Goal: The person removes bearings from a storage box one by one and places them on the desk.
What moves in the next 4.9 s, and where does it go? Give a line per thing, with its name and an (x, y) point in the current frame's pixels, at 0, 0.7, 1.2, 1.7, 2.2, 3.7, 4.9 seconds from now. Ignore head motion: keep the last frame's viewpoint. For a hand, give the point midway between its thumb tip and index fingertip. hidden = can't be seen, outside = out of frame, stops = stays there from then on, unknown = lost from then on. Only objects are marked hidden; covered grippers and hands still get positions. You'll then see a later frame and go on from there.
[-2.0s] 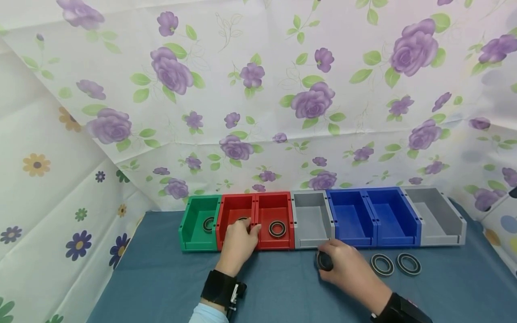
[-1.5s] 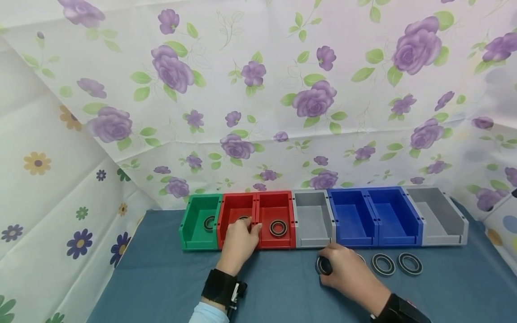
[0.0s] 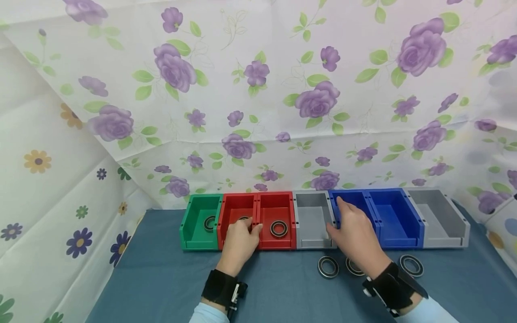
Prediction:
black and silver ball bearing: (279, 229) (279, 229) (279, 229) (279, 229) (279, 229) (270, 209) (302, 263)
left hand: (256, 219) (257, 220) (257, 221) (270, 205) (283, 218) (275, 206) (302, 261)
right hand: (326, 210) (328, 221) stops

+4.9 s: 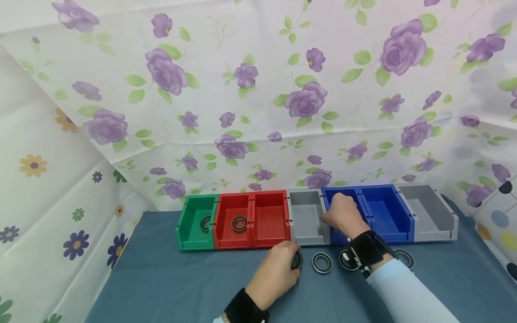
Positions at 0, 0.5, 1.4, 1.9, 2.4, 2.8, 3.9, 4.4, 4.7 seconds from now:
left hand: (296, 257) (297, 263) (295, 266) (280, 227) (236, 200) (240, 206) (245, 222) stops

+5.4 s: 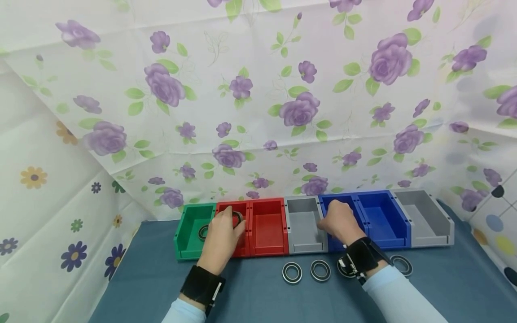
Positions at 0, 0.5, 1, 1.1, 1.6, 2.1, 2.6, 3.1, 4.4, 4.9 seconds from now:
black and silver ball bearing: (236, 219) (242, 219) (251, 228) (253, 231) (256, 247) (261, 259) (263, 266) (266, 271) stops
left hand: (238, 215) (247, 214) (256, 224) (256, 227) (261, 245) (265, 256) (266, 266) (267, 272) (222, 218) (201, 216)

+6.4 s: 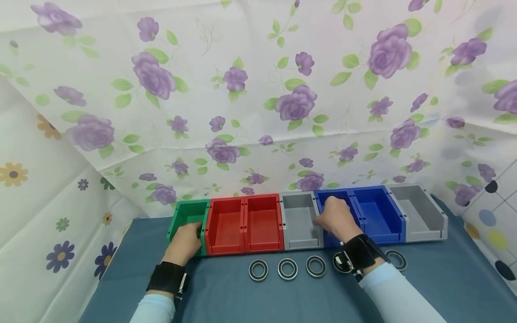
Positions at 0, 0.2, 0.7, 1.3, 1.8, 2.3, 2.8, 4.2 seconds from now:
black and silver ball bearing: (199, 231) (199, 232) (196, 225) (191, 216) (198, 221) (209, 236) (223, 257) (228, 271)
left hand: (198, 228) (200, 229) (198, 222) (195, 212) (206, 216) (216, 233) (229, 254) (233, 268)

